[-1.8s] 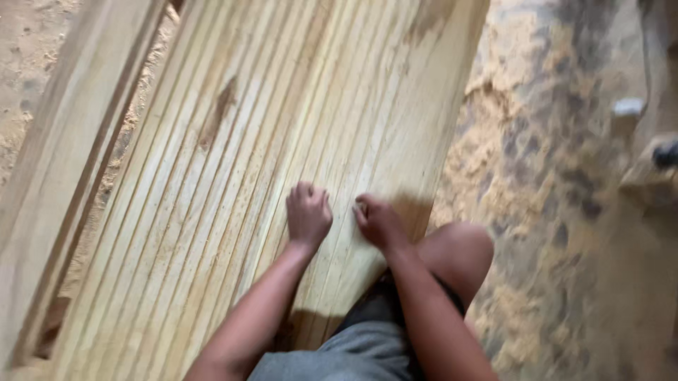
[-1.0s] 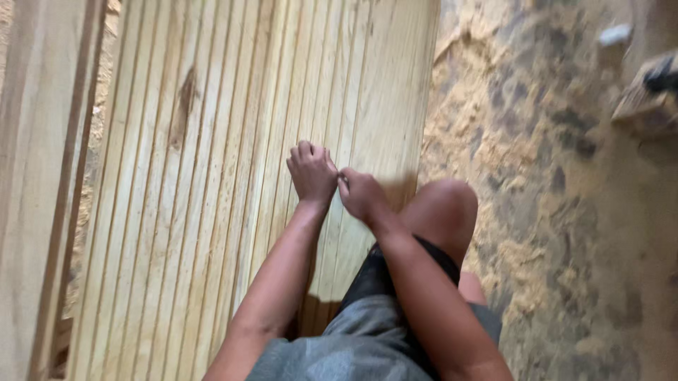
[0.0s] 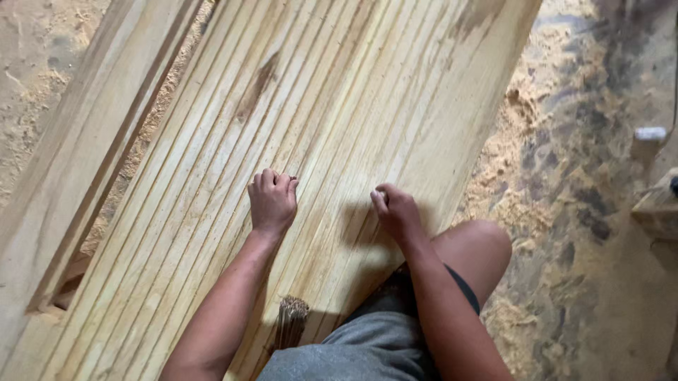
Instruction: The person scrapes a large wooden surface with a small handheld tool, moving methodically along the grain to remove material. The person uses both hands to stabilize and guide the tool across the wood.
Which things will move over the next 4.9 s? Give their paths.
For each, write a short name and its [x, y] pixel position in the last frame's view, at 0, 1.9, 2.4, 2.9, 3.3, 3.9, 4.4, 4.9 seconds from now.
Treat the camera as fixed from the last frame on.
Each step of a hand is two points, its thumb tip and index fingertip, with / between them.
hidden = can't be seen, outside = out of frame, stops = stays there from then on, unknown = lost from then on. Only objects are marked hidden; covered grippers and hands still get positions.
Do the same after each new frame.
small brown scraping tool: [290, 178] [278, 208] [289, 175] [300, 142] [311, 111] [302, 195] [309, 201] [318, 218]
left hand: [295, 185]/[289, 187] [283, 203]/[278, 208] [314, 131]/[309, 136] [275, 209]/[274, 205] [316, 115]/[310, 118] [313, 192]/[283, 179] [328, 203]/[300, 192] [336, 218]/[306, 212]
right hand: [372, 195]/[377, 192] [349, 193]/[355, 171] [347, 193]/[352, 170] [344, 191]/[348, 169] [346, 192]/[351, 171] [374, 190]/[379, 168] [395, 207]/[396, 180] [395, 223]/[392, 200]

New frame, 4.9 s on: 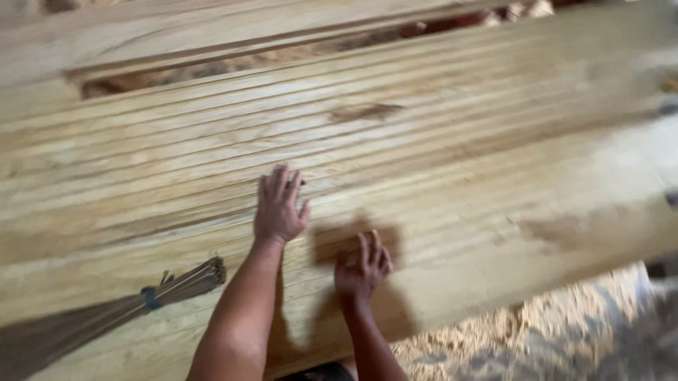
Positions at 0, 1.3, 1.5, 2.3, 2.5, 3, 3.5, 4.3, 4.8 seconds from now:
small brown scraping tool: [297, 183] [397, 147] [412, 141] [358, 148] [345, 149] [313, 153] hidden hidden hidden
left hand: [308, 200]/[294, 170] [244, 162]/[208, 162] [248, 160]/[213, 159] [242, 164]/[208, 163] [245, 164]/[210, 163] [237, 165]/[202, 165] [236, 173]/[204, 175] [250, 174]/[214, 174] [249, 172]/[219, 175]
right hand: [344, 250]/[360, 232] [388, 143]/[384, 144] [409, 142]/[407, 144] [327, 161]/[325, 156] [335, 157]/[331, 156] [318, 158]/[317, 157] [326, 165]/[328, 167] [330, 154]/[327, 156] [371, 142]/[369, 145]

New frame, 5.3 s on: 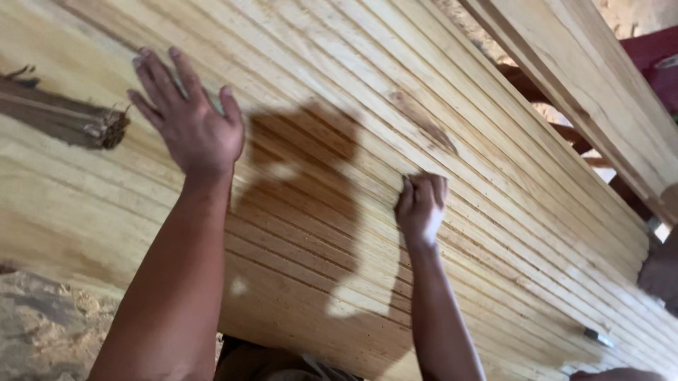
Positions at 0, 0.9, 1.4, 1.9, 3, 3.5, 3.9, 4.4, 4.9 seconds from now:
small brown scraping tool: [409, 182] hidden hidden [353, 145] [332, 139] [357, 163] [351, 154] [317, 130] [262, 99]
left hand: [222, 86]/[167, 50] [221, 88]/[166, 50] [221, 84]/[164, 50] [224, 87]/[170, 49] [226, 90]/[175, 54] [234, 94]/[182, 58] [233, 102]/[182, 68] [238, 109]/[190, 74] [243, 123]/[197, 86]
right hand: [403, 176]/[404, 179] [331, 122]/[327, 126] [330, 124]/[327, 129] [355, 144]/[355, 147] [331, 134]/[331, 141] [353, 156]/[353, 158] [349, 154]/[349, 155] [323, 135]/[323, 139] [274, 108]/[271, 108]

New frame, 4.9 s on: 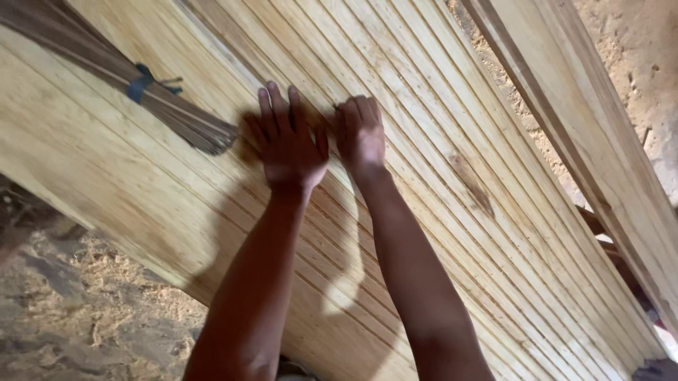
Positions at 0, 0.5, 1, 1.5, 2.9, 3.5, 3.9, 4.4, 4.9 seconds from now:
small brown scraping tool: [340, 108] [507, 271] [457, 322] [456, 342] [389, 374] [358, 362] [354, 366] [348, 350] [365, 344]
left hand: [321, 126]/[290, 90] [327, 127]/[290, 93] [359, 141]/[324, 108] [345, 222]/[329, 186] [321, 366]/[322, 339] [273, 312]/[291, 291] [293, 291]/[306, 270] outside outside
right hand: [348, 117]/[346, 116] [504, 272]/[502, 272] [451, 325]/[463, 322] [446, 338]/[468, 339] [388, 378]/[394, 375] [363, 364]/[367, 363] [351, 365]/[353, 363] [354, 350]/[355, 346] [376, 348]/[377, 342]

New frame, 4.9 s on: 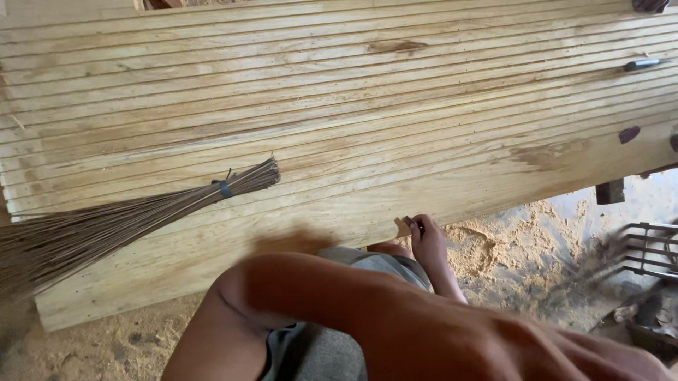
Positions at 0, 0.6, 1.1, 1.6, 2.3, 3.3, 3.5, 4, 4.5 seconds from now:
small brown scraping tool: [407, 226] [400, 228] [399, 229] [395, 212] [420, 148] [434, 125] [441, 124] [460, 120] hidden
left hand: outside [517, 372]/[529, 359] [468, 298]/[482, 282] [394, 219]/[395, 207] [415, 154]/[414, 149] [437, 132]/[437, 129] [441, 132]/[441, 129] [461, 126]/[460, 124] [471, 125]/[470, 124]
right hand: [414, 222]/[414, 219] [405, 227]/[407, 225] [404, 222]/[404, 219] [397, 216]/[397, 209] [458, 168]/[467, 164] [459, 155]/[478, 152] stops

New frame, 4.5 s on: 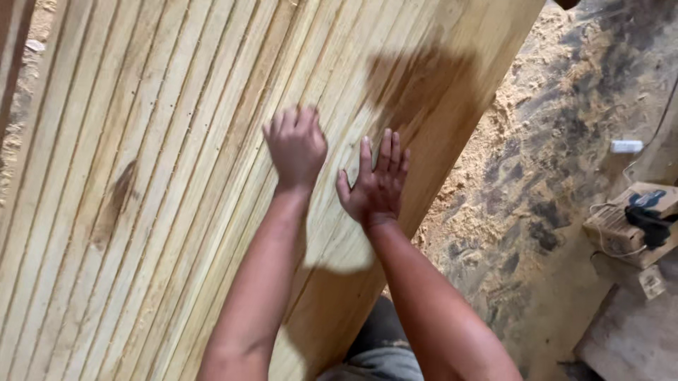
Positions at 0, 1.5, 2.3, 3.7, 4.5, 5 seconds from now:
small brown scraping tool: hidden hidden [316, 136] [241, 196] [255, 182] [263, 174]
left hand: [318, 120]/[317, 116] [298, 155]/[297, 152] [328, 143]/[323, 142] [256, 200]/[251, 197] [291, 123]/[298, 117] [271, 181]/[269, 182]

